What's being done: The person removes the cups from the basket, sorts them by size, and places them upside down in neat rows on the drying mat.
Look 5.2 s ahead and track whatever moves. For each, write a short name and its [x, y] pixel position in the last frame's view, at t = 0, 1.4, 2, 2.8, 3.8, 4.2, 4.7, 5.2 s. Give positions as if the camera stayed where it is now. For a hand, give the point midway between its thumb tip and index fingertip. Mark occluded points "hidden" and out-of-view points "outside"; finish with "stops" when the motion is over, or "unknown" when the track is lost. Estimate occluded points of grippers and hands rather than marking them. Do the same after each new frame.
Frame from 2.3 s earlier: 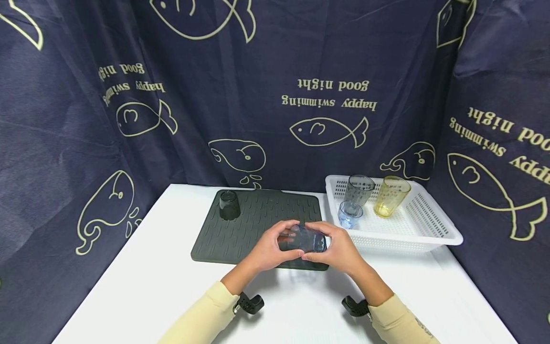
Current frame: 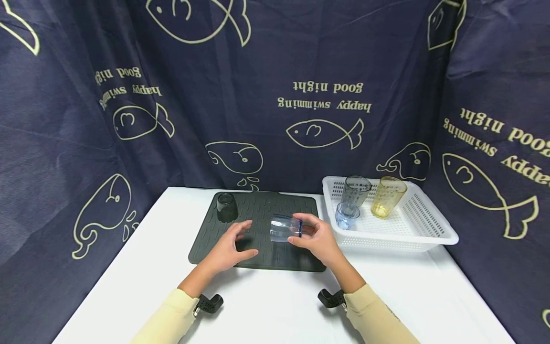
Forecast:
small blue transparent cup: [286, 228] [275, 208] [273, 209] [267, 208] [261, 208] stops
left hand: [256, 237] [205, 246] stops
right hand: [292, 229] [279, 208] [276, 205] [267, 203] [259, 203] stops

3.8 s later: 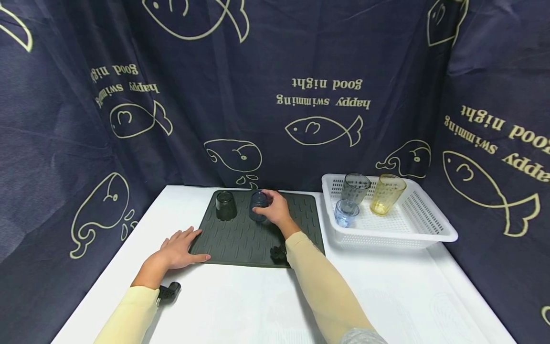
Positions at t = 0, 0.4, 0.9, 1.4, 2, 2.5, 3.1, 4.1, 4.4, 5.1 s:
right hand: [258, 201] [257, 200] [258, 201] [258, 202] [258, 202] [259, 202] [273, 211] [306, 236] [314, 240] [342, 234]

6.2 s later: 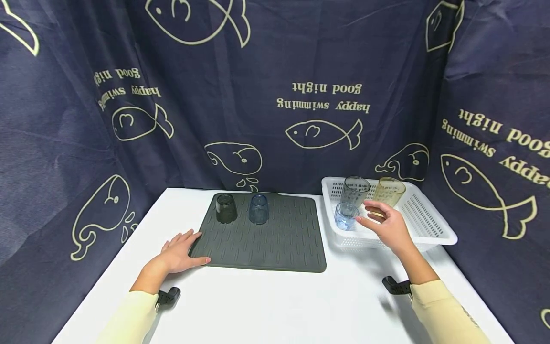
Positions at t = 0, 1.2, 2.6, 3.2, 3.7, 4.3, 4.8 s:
left hand: [203, 248] [207, 246] [260, 239] [268, 237] [271, 233] [272, 228] [275, 224]
right hand: [362, 210] [358, 212] [353, 215] [350, 216] [349, 217] [351, 213] [352, 210]

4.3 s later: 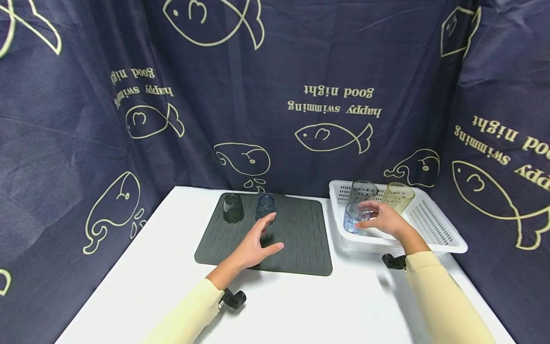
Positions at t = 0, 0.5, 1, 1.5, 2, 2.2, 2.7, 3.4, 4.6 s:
small blue transparent cup: [356, 218] [357, 216] [352, 214] [343, 216] [329, 222] [324, 227] [319, 232] [316, 234] [312, 237]
left hand: [280, 230] [283, 226] [287, 222] [298, 224] [304, 228] [306, 229] [310, 230] [310, 232] [300, 235]
right hand: [358, 217] [359, 214] [354, 212] [344, 215] [329, 225] [324, 229] [317, 234] stops

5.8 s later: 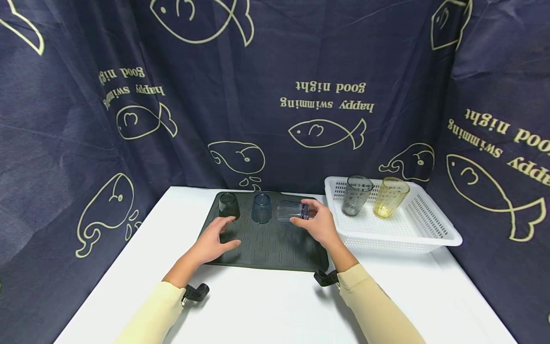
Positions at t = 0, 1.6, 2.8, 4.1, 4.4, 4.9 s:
left hand: [237, 230] [207, 246] unknown

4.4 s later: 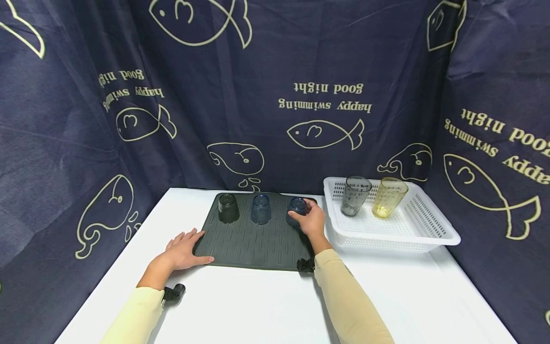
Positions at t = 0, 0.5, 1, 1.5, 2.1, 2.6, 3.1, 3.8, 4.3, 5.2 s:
right hand: [297, 207] [297, 206] [298, 206] [301, 213] [305, 227] [324, 235] [359, 222] [396, 191] [398, 184] [403, 184]

